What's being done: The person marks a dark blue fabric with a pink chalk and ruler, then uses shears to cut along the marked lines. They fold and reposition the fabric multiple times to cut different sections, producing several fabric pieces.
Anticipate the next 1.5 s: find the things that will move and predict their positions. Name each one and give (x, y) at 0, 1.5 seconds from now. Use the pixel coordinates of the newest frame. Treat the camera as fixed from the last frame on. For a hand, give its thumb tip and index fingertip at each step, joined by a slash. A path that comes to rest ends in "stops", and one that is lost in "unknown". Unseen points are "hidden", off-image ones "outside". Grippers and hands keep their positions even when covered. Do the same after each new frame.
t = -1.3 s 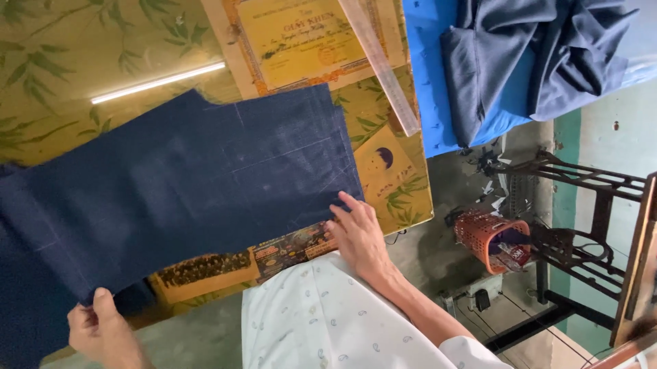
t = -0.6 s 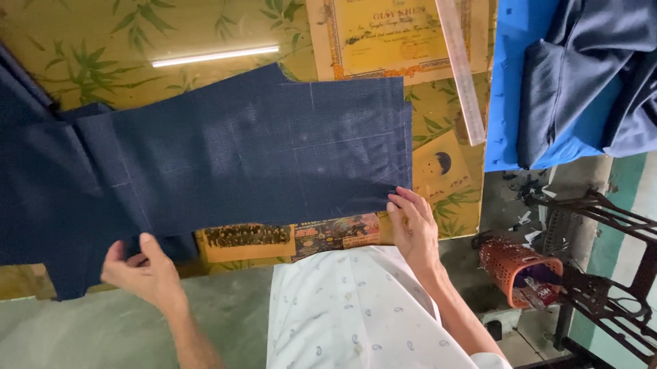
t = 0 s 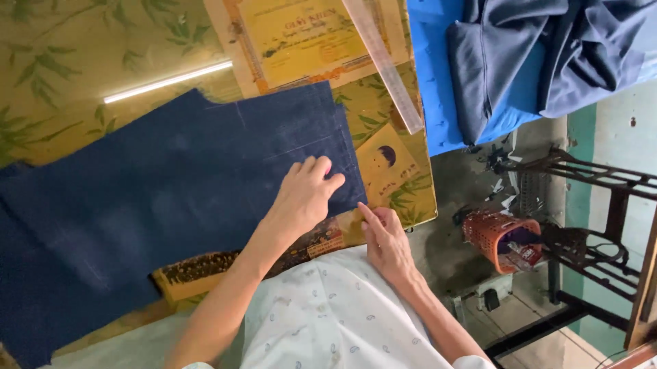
dark blue chalk-marked trouser panel: (185, 184) (171, 192)
left hand: (321, 183)/(336, 186) (164, 238)/(180, 225)
right hand: (368, 225)/(362, 205) (339, 198)/(336, 185)

